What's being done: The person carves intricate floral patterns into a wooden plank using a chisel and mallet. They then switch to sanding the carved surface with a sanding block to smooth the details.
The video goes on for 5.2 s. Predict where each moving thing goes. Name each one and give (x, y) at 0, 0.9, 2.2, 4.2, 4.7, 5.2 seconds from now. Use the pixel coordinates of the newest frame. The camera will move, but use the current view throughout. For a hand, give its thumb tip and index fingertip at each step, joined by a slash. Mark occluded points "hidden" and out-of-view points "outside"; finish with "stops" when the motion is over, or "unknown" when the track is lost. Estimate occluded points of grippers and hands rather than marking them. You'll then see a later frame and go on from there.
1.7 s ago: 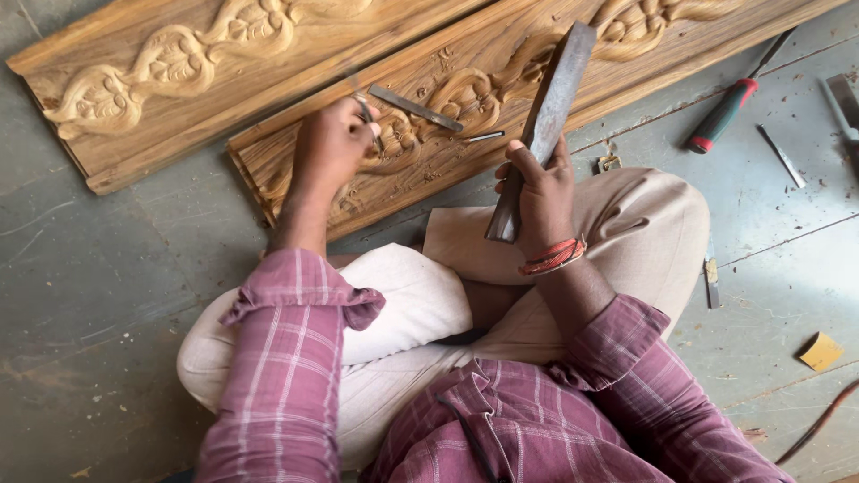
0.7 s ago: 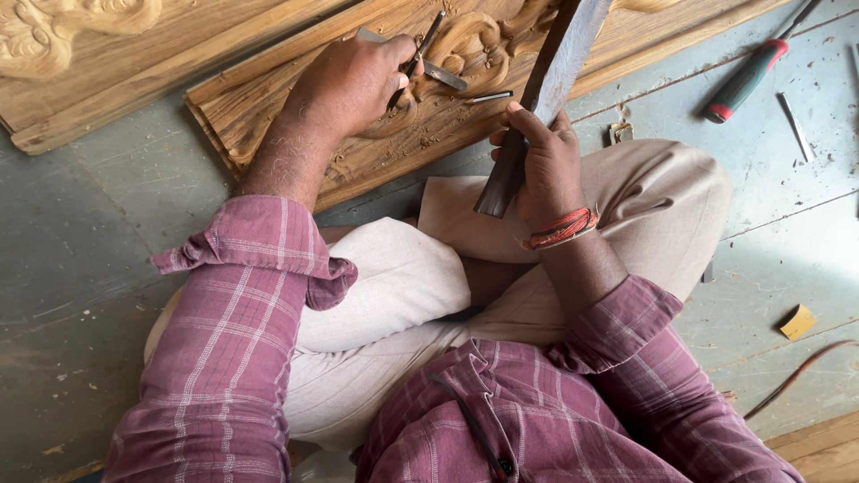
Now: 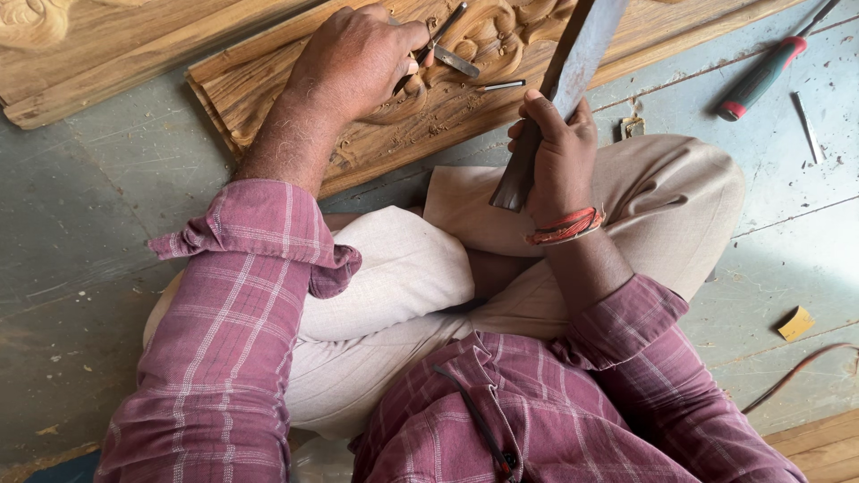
dark wooden mallet stick: (564, 78) (506, 80) (508, 69) (528, 86) stops
thin metal carving chisel: (435, 40) (418, 56) (405, 46) hidden hidden hidden
left hand: (415, 63)/(414, 50) (405, 54)/(416, 44) (383, 66)/(392, 36) unknown
right hand: (531, 94)/(542, 94) (481, 126)/(547, 49) (500, 120)/(536, 32) (502, 119)/(548, 50) (517, 106)/(546, 71) (517, 110)/(543, 64)

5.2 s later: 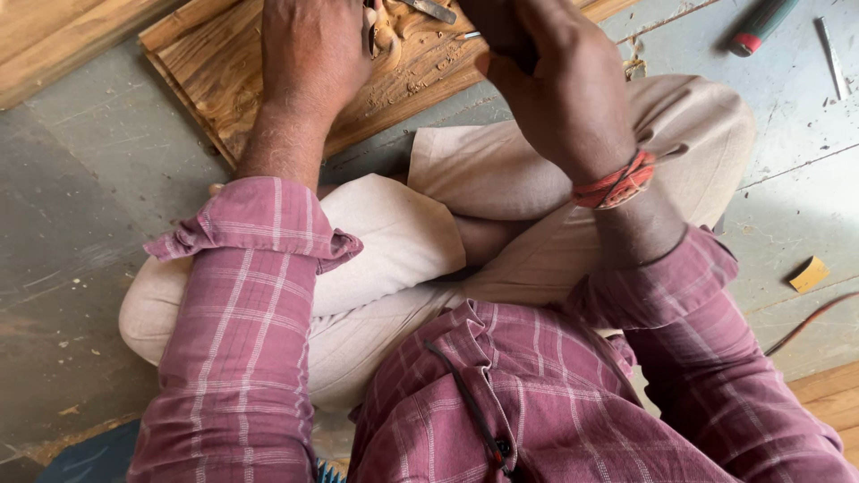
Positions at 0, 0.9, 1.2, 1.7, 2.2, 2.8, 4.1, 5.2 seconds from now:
dark wooden mallet stick: (497, 27) (411, 15) outside outside outside outside (461, 5) (500, 16)
thin metal carving chisel: hidden hidden hidden outside outside hidden hidden (350, 19)
right hand: (486, 64)/(512, 5) (465, 84)/outside (503, 8)/outside outside outside outside (444, 39)/outside (447, 93)/(514, 23)

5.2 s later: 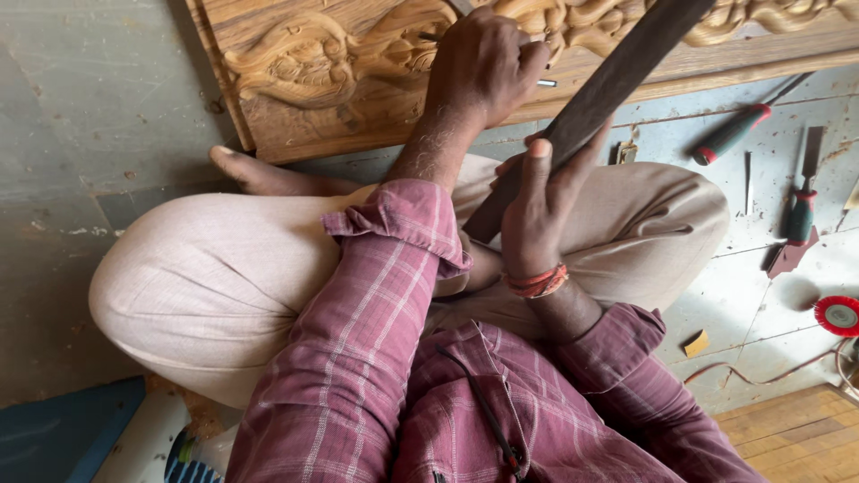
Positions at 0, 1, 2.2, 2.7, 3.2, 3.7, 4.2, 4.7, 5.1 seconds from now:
dark wooden mallet stick: (600, 101) (568, 99) (636, 89) (628, 92) (583, 93) (583, 94) (564, 86) (574, 90) (561, 91)
thin metal carving chisel: (435, 38) hidden (502, 31) (502, 26) hidden hidden hidden hidden hidden
left hand: (536, 39)/(511, 66) (516, 63)/(489, 76) (550, 9)/(535, 26) (546, 4)/(532, 22) (546, 15)/(524, 36) (554, 32)/(521, 52) (548, 34)/(517, 57) (539, 39)/(506, 67) (533, 50)/(499, 71)
right hand: (533, 144)/(601, 108) (506, 154)/(579, 110) (605, 107)/(661, 86) (595, 106)/(658, 82) (551, 120)/(614, 85) (544, 126)/(605, 93) (533, 133)/(602, 96) (529, 136)/(600, 96) (519, 143)/(593, 107)

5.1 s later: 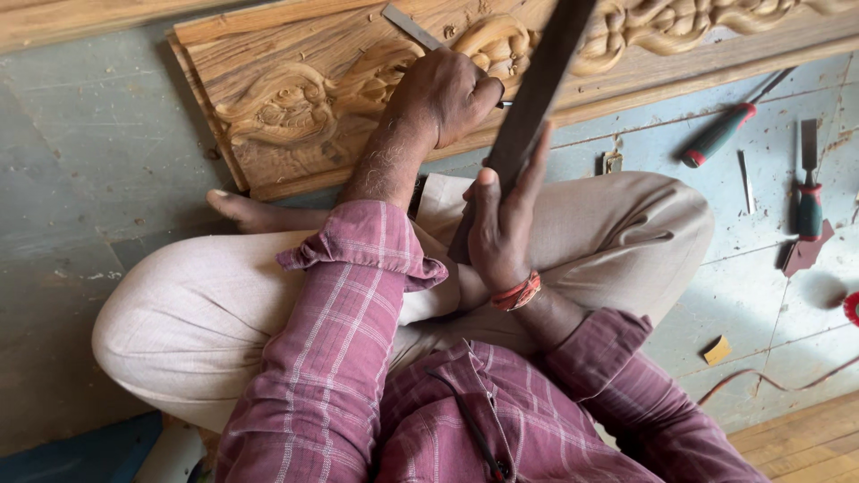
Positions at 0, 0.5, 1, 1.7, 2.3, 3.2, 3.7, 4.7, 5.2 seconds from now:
dark wooden mallet stick: (526, 114) (517, 107) (539, 88) (612, 66) (633, 22) (685, 19) stops
thin metal carving chisel: hidden hidden hidden (413, 41) (567, 98) (778, 177) (707, 295) stops
yellow and grey sandpaper piece: (717, 350) (717, 350) (717, 350) (717, 350) (717, 350) (717, 350) (717, 350) (772, 205) (713, 237)
left hand: (498, 77)/(470, 99) (484, 78)/(471, 89) (470, 40)/(450, 65) (386, 59)/(392, 54) (337, 6)/(326, 5) (443, 139)/(436, 108) (314, 132)/(313, 109) (492, 189)/(497, 165) unknown
right hand: (488, 170)/(557, 127) (480, 170)/(553, 128) (494, 165)/(565, 115) (559, 112)/(636, 77) (561, 74)/(629, 47) (683, 191)/(688, 181) (680, 299)/(708, 319) (771, 200)/(756, 192) (792, 210)/(802, 215)

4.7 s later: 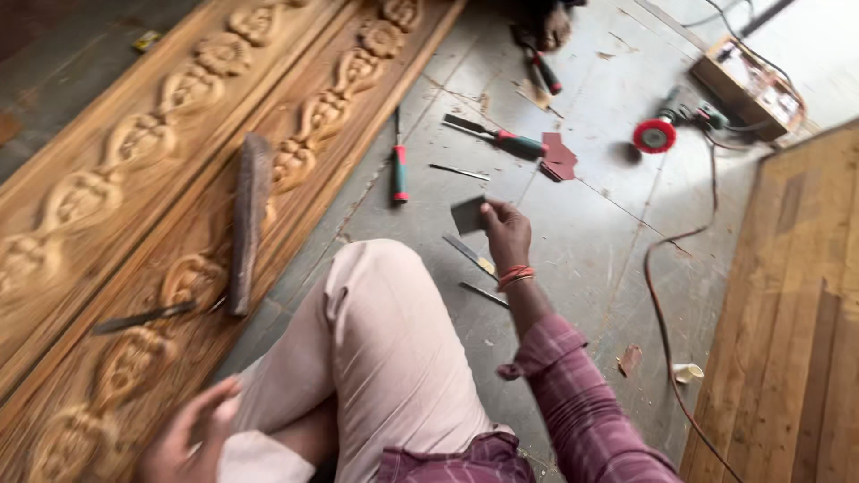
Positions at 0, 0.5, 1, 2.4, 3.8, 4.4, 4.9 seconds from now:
dark wooden mallet stick: (248, 221) (248, 221) (248, 221) (232, 264) (144, 255) stops
yellow and grey sandpaper piece: (470, 215) (481, 253) (481, 253) (481, 253) hidden hidden hidden
red sandpaper piece: (558, 157) (558, 157) (564, 155) outside (36, 416) hidden hidden
right hand: (483, 206)/(479, 206) (556, 170)/(568, 164) (556, 169)/(561, 166) (231, 271)/(239, 214) (119, 372)/(120, 367) (192, 358)/(180, 340) (193, 364)/(172, 349)

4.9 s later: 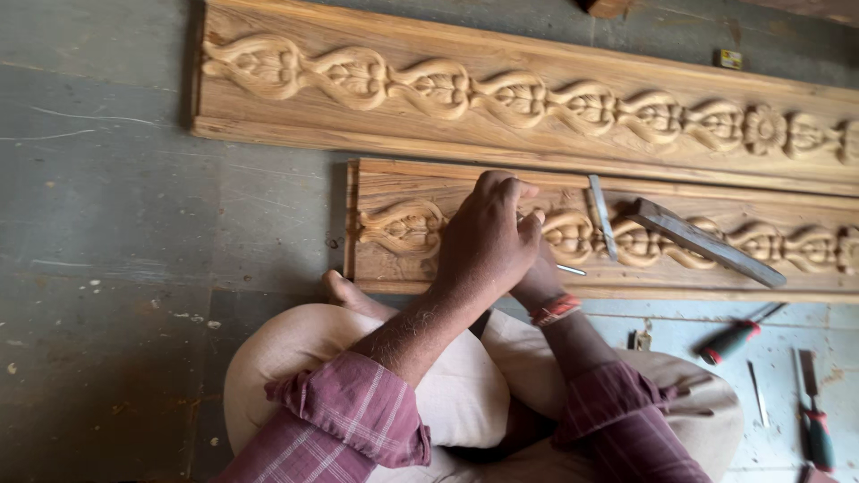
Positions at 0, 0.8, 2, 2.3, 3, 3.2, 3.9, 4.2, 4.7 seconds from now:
left hand: (533, 220)/(524, 197) (530, 198)/(519, 179) (522, 191)/(515, 169) (501, 179)/(497, 161) (514, 188)/(515, 170) (514, 185)/(515, 165) (491, 181)/(493, 164) (488, 171)/(489, 154) (489, 164)/(492, 148)
right hand: (487, 251)/(492, 227) (516, 246)/(518, 238) (502, 251)/(503, 241) (541, 210)/(540, 202) (511, 239)/(502, 232) (499, 237)/(494, 231) (496, 235)/(492, 230) (490, 243)/(485, 220) (488, 242)/(481, 218)

